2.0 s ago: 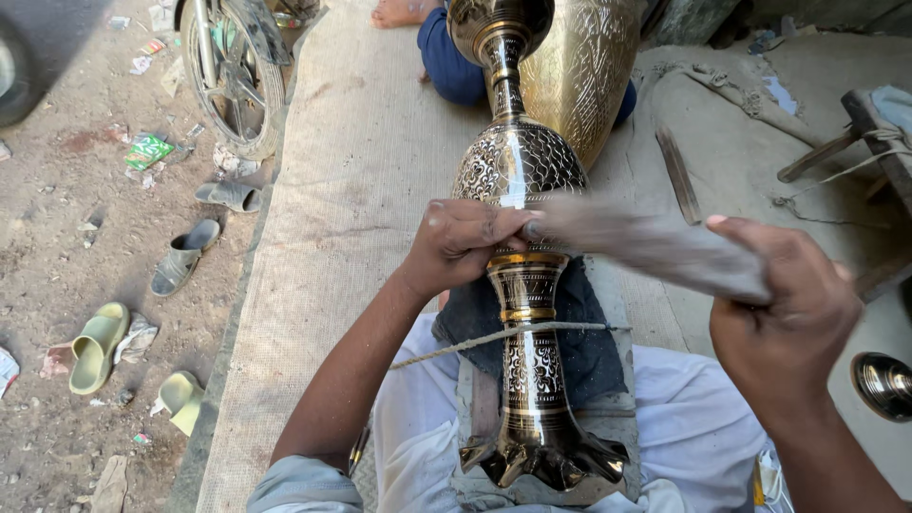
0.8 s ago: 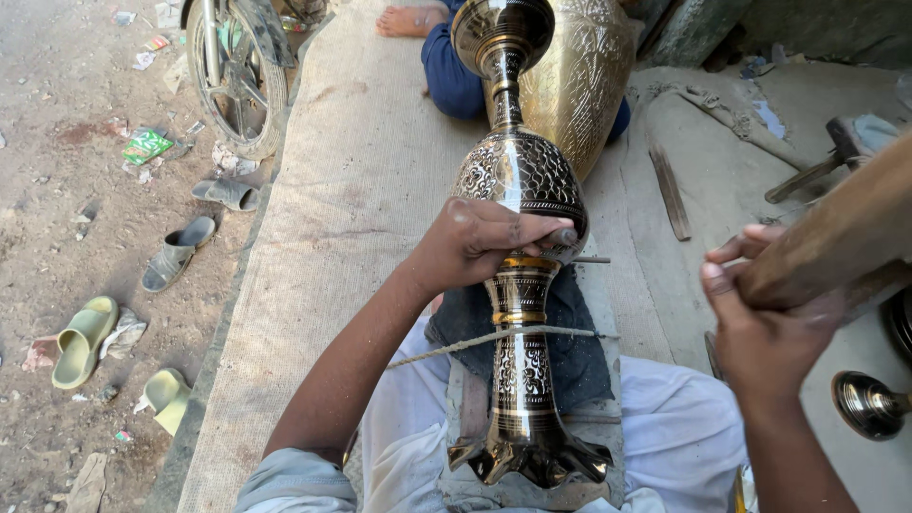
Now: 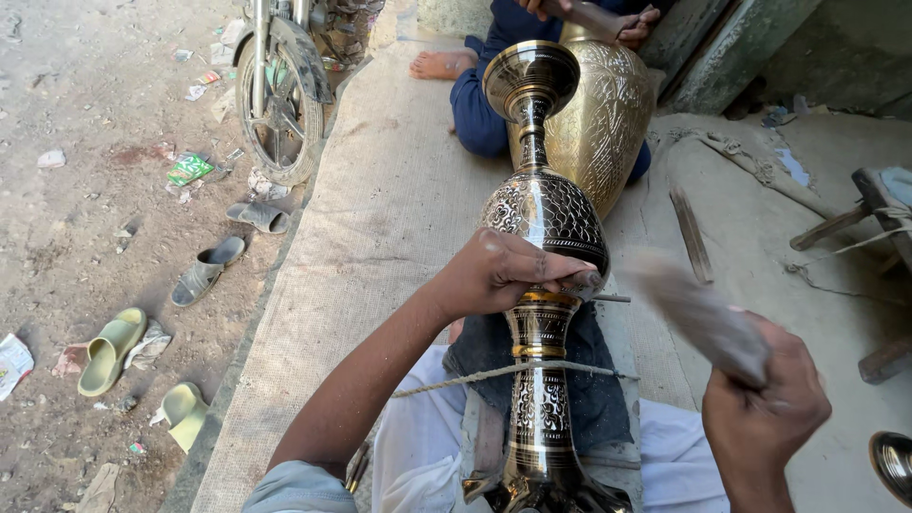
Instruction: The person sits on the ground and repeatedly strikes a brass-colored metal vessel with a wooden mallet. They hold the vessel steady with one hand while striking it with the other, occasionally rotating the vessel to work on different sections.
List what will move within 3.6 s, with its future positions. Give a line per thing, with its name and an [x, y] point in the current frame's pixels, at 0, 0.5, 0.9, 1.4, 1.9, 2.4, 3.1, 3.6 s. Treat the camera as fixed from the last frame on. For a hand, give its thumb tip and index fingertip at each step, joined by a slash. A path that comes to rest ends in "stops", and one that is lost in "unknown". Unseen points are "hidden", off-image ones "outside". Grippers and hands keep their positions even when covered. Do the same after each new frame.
wooden mallet stick: [698, 319] [805, 306] [746, 301] [680, 304] [676, 277] [709, 306] [816, 325] [707, 312]
small metal chisel: [584, 281] [597, 273] [600, 269] [582, 268] [607, 268] [606, 266] [622, 270] [615, 266]
left hand: [545, 288]/[584, 266] [545, 277]/[593, 260] [557, 279]/[605, 257] [545, 278]/[590, 258] [571, 288]/[609, 257] [563, 278]/[606, 262] [576, 285]/[622, 260] [583, 282]/[633, 256]
right hand: [732, 351]/[733, 321] [745, 319]/[783, 298] [750, 322]/[769, 292] [757, 359]/[741, 312] [747, 341]/[740, 290] [774, 350]/[771, 307] [768, 338]/[802, 321] [784, 374]/[775, 330]

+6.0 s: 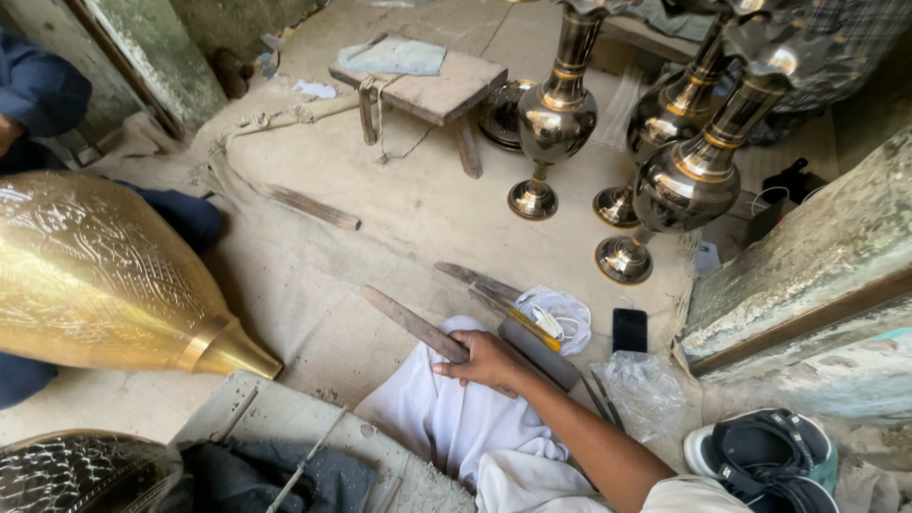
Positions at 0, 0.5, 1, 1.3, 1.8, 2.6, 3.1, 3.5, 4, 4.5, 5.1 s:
wooden mallet stick: [416, 325] [289, 297] [190, 424] [163, 441] [159, 441] [208, 425] [210, 393] [201, 393] [176, 454] [226, 326] [223, 413]
right hand: [427, 371]/[435, 353] [308, 400]/[309, 357] [254, 460]/[247, 421] [255, 416]/[222, 404] [229, 432]/[184, 431] [275, 411]/[251, 409] [245, 438]/[229, 428] [243, 444]/[219, 436] [251, 431]/[224, 424] [259, 396]/[239, 368] [278, 412]/[257, 399]

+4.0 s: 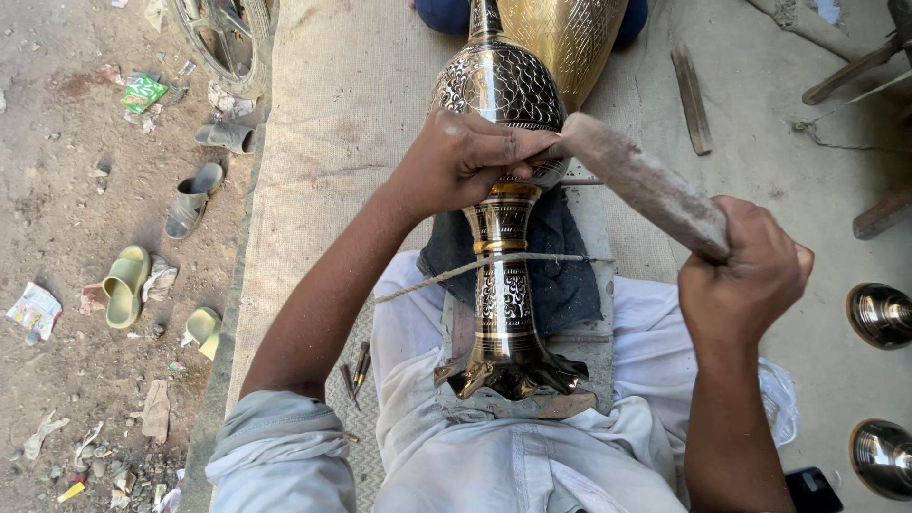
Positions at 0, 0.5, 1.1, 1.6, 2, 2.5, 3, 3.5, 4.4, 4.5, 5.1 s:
wooden mallet stick: [648, 188] [806, 149] [680, 197] [738, 204] [678, 201] [762, 192] [653, 197] [662, 175] [700, 184] [657, 194] [649, 198]
small metal chisel: [553, 148] [584, 148] [586, 154] [585, 157] [586, 156] [586, 155] [576, 149] [592, 136] [589, 158] [583, 164] [600, 158]
left hand: [517, 154]/[559, 134] [536, 162]/[586, 137] [548, 171]/[585, 143] [539, 168]/[584, 145] [546, 170]/[585, 146] [551, 171]/[585, 144] [550, 164]/[584, 138] [538, 153]/[600, 126] [533, 161]/[596, 143] [535, 163]/[595, 146] [564, 165]/[625, 136]
right hand: [698, 231]/[715, 210] [719, 216]/[759, 187] [701, 239]/[723, 217] [692, 245]/[710, 222] [692, 240]/[716, 218] [693, 245]/[717, 217] [688, 245]/[706, 219] [690, 242]/[713, 214] [689, 228]/[719, 196] [686, 237]/[718, 202] [687, 244]/[712, 216]

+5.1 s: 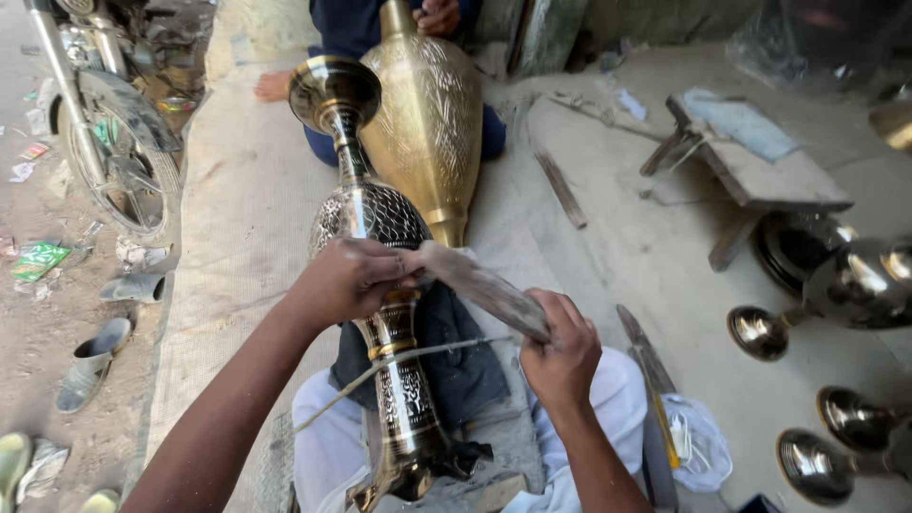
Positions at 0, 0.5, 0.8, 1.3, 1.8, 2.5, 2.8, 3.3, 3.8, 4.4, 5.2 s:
wooden mallet stick: [487, 292] [553, 277] [514, 286] [518, 282] [515, 270] [508, 297] [556, 294] [541, 299] [511, 300] [517, 292] [556, 295]
small metal chisel: [433, 270] [444, 264] [446, 263] [446, 259] [462, 260] [447, 272] [461, 267] [463, 267] [456, 266] [464, 258] [467, 268]
left hand: [403, 281]/[439, 253] [421, 286]/[440, 261] [415, 283]/[443, 259] [415, 270]/[444, 255] [432, 276]/[463, 252] [430, 278]/[462, 257] [432, 283]/[462, 258] [429, 275]/[466, 258] [424, 270]/[464, 255] [435, 273]/[473, 250] [444, 284]/[470, 260]
right hand: [528, 324]/[536, 298] [530, 326]/[541, 298] [529, 327]/[538, 299] [532, 326]/[538, 300] [545, 320]/[551, 292] [543, 328]/[552, 306] [543, 333]/[552, 307] [537, 338]/[547, 313] [537, 334]/[550, 307] stops

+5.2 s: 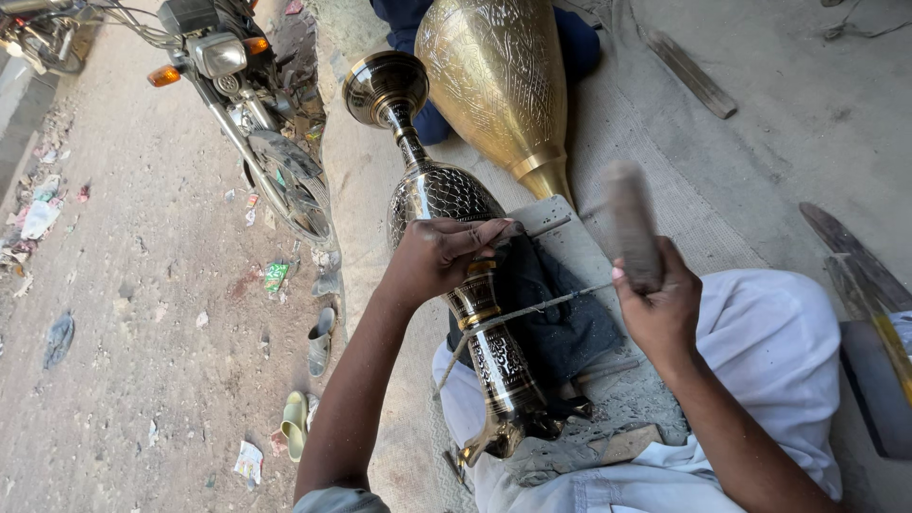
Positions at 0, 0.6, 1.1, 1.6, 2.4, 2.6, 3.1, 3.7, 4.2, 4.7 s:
wooden mallet stick: [634, 229] [616, 238] [635, 234] [578, 250] [646, 211] [705, 197] [635, 226] [515, 399] [551, 367] [543, 405]
small metal chisel: [507, 231] [510, 230] [511, 228] [500, 233] [510, 218] [510, 217] [514, 220] [441, 368] [413, 398] [433, 376]
left hand: [490, 253]/[504, 223] [485, 254]/[507, 223] [488, 250]/[508, 223] [485, 248]/[507, 222] [486, 242]/[508, 211] [480, 239]/[505, 211] [484, 244]/[502, 225] [464, 386]/[447, 353] [441, 419]/[424, 379] [454, 393]/[441, 360]
right hand: [625, 277]/[629, 242] [619, 282]/[623, 251] [619, 281]/[627, 252] [617, 278]/[625, 254] [613, 272]/[626, 250] [616, 261]/[634, 242] [621, 280]/[632, 248] [565, 455]/[571, 404] [567, 421]/[549, 368] [582, 444]/[563, 409]

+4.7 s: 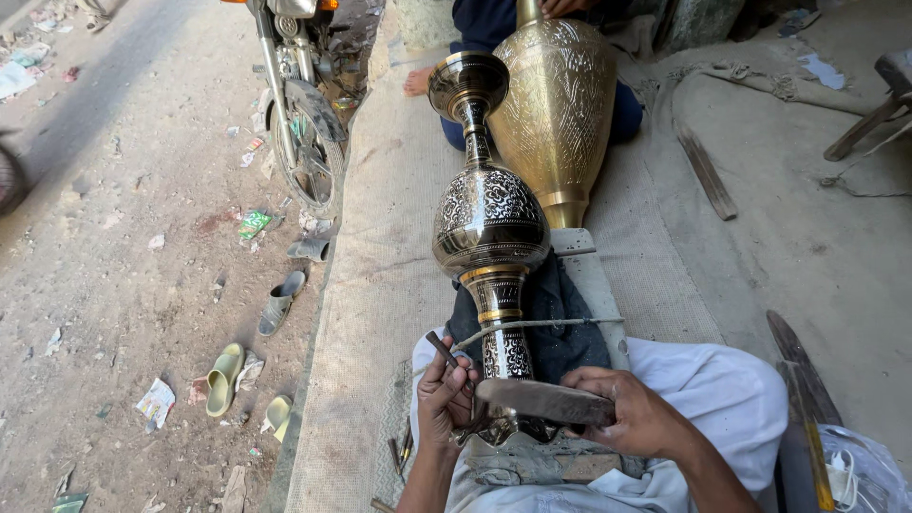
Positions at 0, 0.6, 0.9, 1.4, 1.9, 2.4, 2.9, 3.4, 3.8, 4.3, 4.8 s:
wooden mallet stick: [546, 402] [602, 377] [673, 344] [600, 300] [597, 292] [621, 290] [670, 271] [573, 287] [606, 277] [548, 275] [553, 267]
small metal chisel: [443, 351] [438, 278] [502, 233] [530, 261] [518, 266] [519, 267] [520, 266] [511, 265] [503, 263] [491, 266] [479, 269]
left hand: [460, 371]/[453, 339] [458, 303]/[447, 271] [506, 252]/[505, 215] [507, 264]/[533, 251] [499, 271]/[520, 259] [494, 268]/[516, 256] [483, 270]/[516, 254] [482, 264]/[505, 255] [476, 270]/[491, 255] [467, 269]/[479, 261] [458, 268]/[469, 262]
right hand: [574, 444]/[562, 411] [602, 432]/[596, 394] [640, 385]/[649, 362] [648, 349]/[649, 315] [663, 331]/[664, 305] [654, 329]/[657, 299] [654, 314]/[652, 288] [631, 308]/[627, 286] [643, 299]/[625, 271] [631, 288]/[608, 261] [622, 288]/[594, 262]

